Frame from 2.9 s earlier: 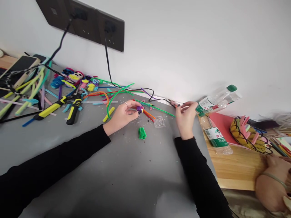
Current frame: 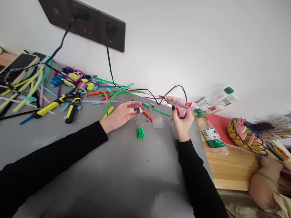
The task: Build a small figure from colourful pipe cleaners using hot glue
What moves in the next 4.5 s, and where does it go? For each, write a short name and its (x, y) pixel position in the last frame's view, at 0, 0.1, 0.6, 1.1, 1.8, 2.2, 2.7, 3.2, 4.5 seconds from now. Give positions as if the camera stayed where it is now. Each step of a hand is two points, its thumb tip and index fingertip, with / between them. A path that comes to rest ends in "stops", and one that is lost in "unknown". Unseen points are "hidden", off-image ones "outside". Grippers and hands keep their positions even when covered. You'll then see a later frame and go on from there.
small purple and yellow pipe cleaner figure: (140, 110) (141, 110) (141, 111) (141, 112) (142, 115) stops
pink hot glue gun: (181, 105) (178, 106) (176, 109) (175, 110) (166, 115) (166, 115) (165, 115) (165, 115) (167, 113)
left hand: (141, 110)/(141, 106) (141, 111)/(141, 106) (140, 111)/(141, 107) (141, 111)/(142, 108) (142, 114)/(143, 110) stops
right hand: (174, 109)/(178, 113) (172, 110)/(177, 116) (171, 113)/(177, 114) (170, 113)/(175, 115) (164, 116)/(167, 114) (164, 116)/(167, 115) (164, 116)/(167, 114) (165, 116)/(167, 114) (169, 116)/(167, 112)

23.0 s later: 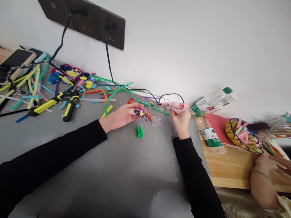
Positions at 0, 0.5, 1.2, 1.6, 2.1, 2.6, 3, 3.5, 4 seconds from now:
small purple and yellow pipe cleaner figure: (140, 113) (140, 110) (137, 106) (138, 106) (138, 107) (138, 107) (138, 108) (140, 112) (141, 112)
folded green pipe cleaner bundle: (140, 131) (140, 131) (142, 126) (152, 114) (155, 111) (158, 110) (157, 111) (148, 114) (148, 114)
left hand: (140, 113)/(143, 108) (139, 110)/(141, 105) (137, 105)/(137, 99) (138, 105)/(137, 100) (138, 107)/(138, 101) (138, 107)/(138, 101) (139, 107)/(139, 102) (142, 114)/(140, 104) (141, 116)/(141, 106)
right hand: (172, 111)/(175, 109) (169, 112)/(178, 113) (141, 128)/(141, 123) (153, 116)/(154, 111) (157, 111)/(157, 105) (160, 110)/(159, 106) (159, 110)/(159, 109) (150, 116)/(152, 114) (150, 116)/(151, 115)

